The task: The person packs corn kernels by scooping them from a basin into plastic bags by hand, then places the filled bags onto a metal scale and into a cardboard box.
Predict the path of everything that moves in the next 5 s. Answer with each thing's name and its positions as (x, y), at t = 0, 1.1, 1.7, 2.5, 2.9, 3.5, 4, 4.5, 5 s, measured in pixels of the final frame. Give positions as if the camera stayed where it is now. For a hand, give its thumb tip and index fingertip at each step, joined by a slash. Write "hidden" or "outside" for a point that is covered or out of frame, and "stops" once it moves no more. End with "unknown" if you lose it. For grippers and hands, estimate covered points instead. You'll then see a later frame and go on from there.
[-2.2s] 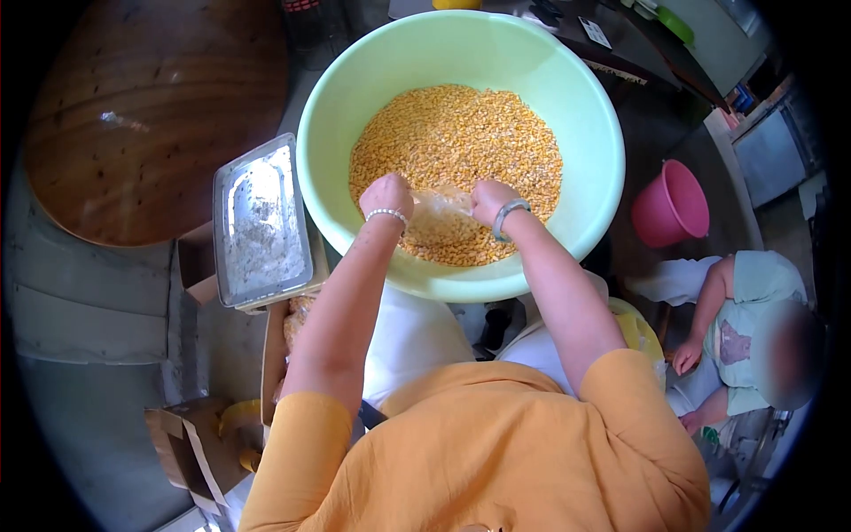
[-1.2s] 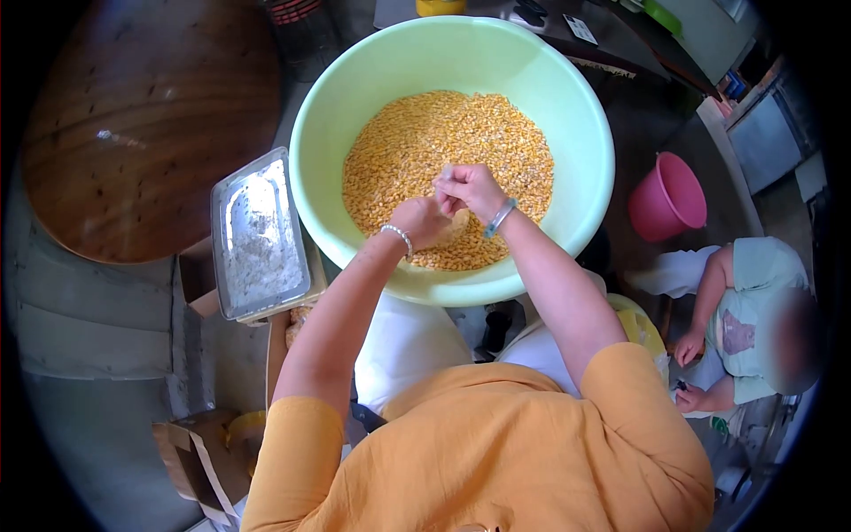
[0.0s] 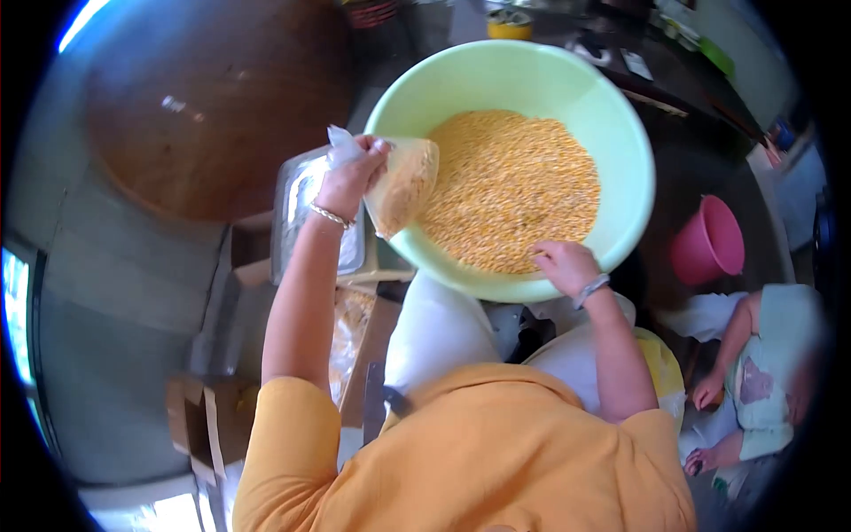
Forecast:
clear plastic bag of corn kernels: (403, 186) (327, 356) (334, 357) (328, 350) (326, 348) (333, 345) stops
clear plastic bag: hidden hidden hidden hidden hidden hidden (630, 383) (620, 395) (657, 370)
left hand: (385, 142)/(387, 147) (303, 350)/(308, 354) (326, 358)/(319, 359) (353, 357)/(352, 358) (354, 334)/(357, 337) (349, 357)/(348, 367) (345, 357)/(341, 357) (360, 317)/(361, 315) (531, 315)/(548, 318)
right hand: (540, 257)/(539, 253) (536, 260)/(536, 254) (536, 259)/(536, 254) (536, 258)/(537, 256) (535, 257)/(536, 255) (578, 256)/(570, 256) (652, 372)/(651, 369) (614, 381)/(615, 382) (689, 362)/(684, 360)

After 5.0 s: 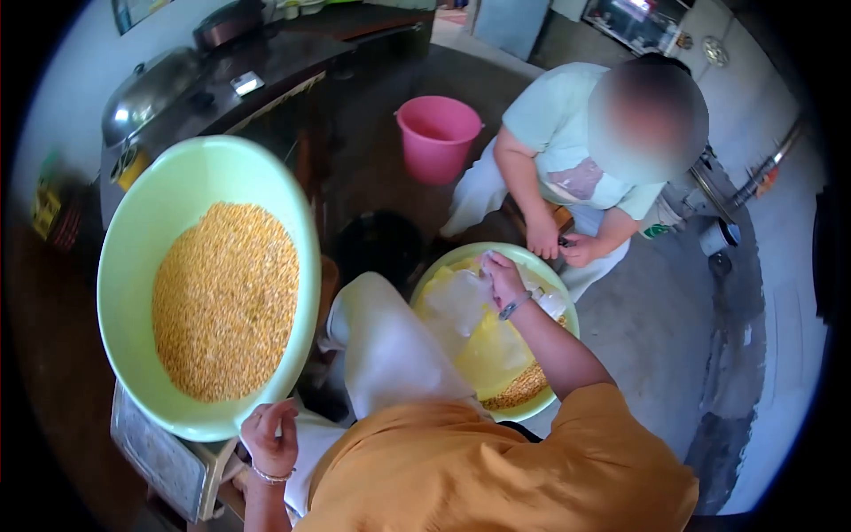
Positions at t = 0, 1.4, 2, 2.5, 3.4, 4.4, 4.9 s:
clear plastic bag: (459, 299) (358, 356) (300, 335) (228, 367) (214, 348) (209, 362) (208, 357)
left hand: (282, 412)/(290, 405) (328, 327)/(331, 322) (296, 387)/(251, 354) (202, 380)/(193, 356) (188, 355)/(200, 358) (186, 361)/(190, 366) (184, 364)/(192, 366)
right hand: (484, 256)/(476, 260) (359, 325)/(351, 309) (326, 277)/(314, 276) (260, 315)/(253, 312) (245, 366)/(236, 377) (237, 336)/(241, 333) (164, 329)/(175, 338)

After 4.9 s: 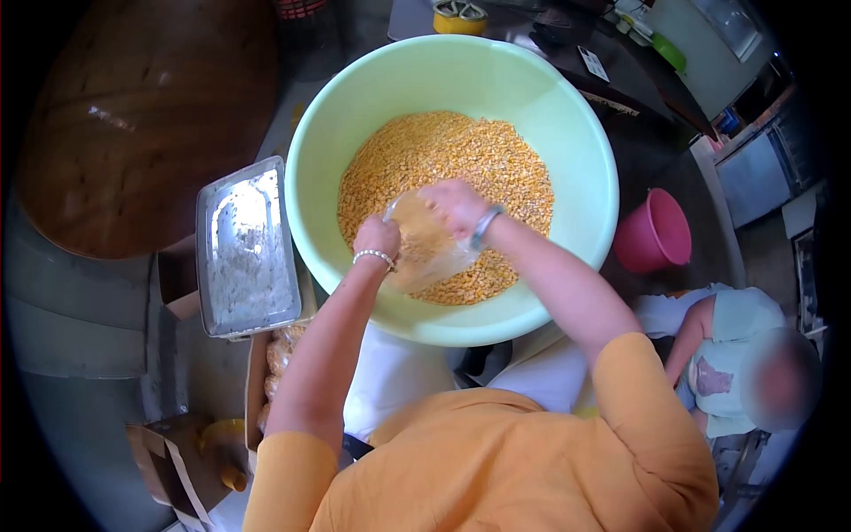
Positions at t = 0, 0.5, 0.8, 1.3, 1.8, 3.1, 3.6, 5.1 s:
left hand: (390, 224)/(390, 232) (397, 235)/(382, 227) (395, 223)/(385, 219) (393, 238)/(386, 222) (395, 220)/(385, 229) (408, 250)/(381, 201) (389, 242)/(380, 213) (393, 239)/(390, 235)
right hand: (425, 190)/(427, 207) (442, 231)/(431, 229) (490, 212)/(484, 215) (450, 276)/(459, 262) (470, 214)/(477, 220) (492, 239)/(487, 240) (447, 288)/(451, 272) (460, 244)/(448, 242)

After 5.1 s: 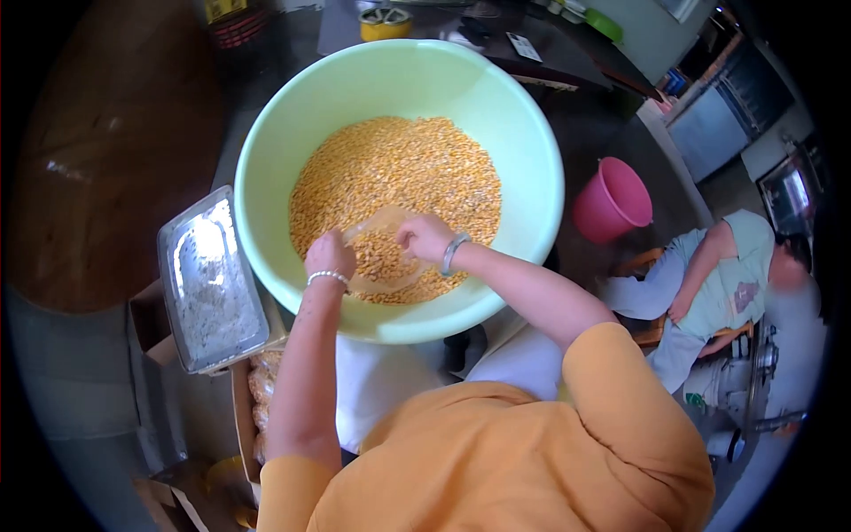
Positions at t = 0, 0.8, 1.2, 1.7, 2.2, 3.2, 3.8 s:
left hand: (345, 247)/(342, 244) (358, 248)/(347, 248) (363, 246)/(353, 245) (352, 251)/(349, 244) (348, 241)/(345, 236) (354, 250)/(337, 238) (338, 240)/(334, 244)
right hand: (410, 241)/(399, 240) (437, 142)/(437, 126) (411, 173)/(406, 157) (482, 243)/(470, 239) (503, 241)/(505, 246) (370, 201)/(376, 199) (381, 205)/(397, 215)

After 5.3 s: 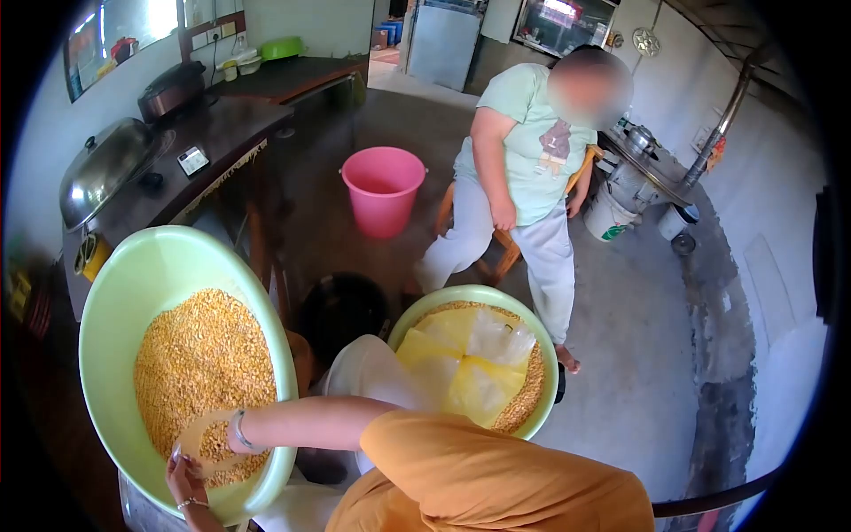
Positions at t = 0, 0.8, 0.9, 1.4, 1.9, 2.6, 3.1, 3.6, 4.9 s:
right hand: (252, 448)/(248, 445) (203, 352)/(206, 348) (214, 362)/(218, 351) (261, 417)/(259, 403) (206, 439)/(220, 436) (229, 421)/(227, 431) (229, 362)/(224, 363) (257, 439)/(254, 427) (214, 439)/(214, 441)

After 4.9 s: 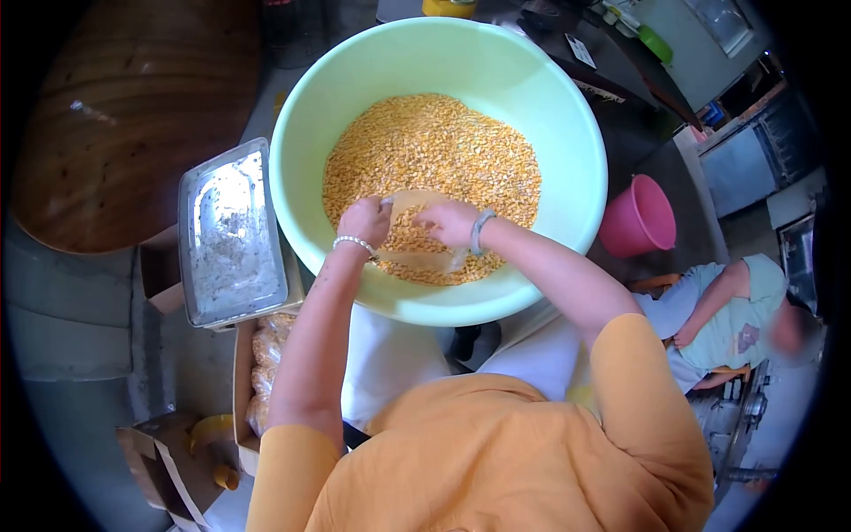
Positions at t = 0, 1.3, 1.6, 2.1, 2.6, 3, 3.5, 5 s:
left hand: (390, 202)/(381, 213) (395, 220)/(381, 221) (401, 210)/(381, 218) (392, 216)/(386, 216) (398, 223)/(391, 220) (390, 219)/(384, 221) (399, 224)/(388, 222) (396, 206)/(381, 216)
right hand: (431, 229)/(420, 229) (433, 200)/(436, 198) (453, 188)/(457, 195) (411, 209)/(415, 213) (460, 231)/(448, 232) (465, 224)/(455, 229) (462, 167)/(461, 144) (402, 220)/(409, 229)

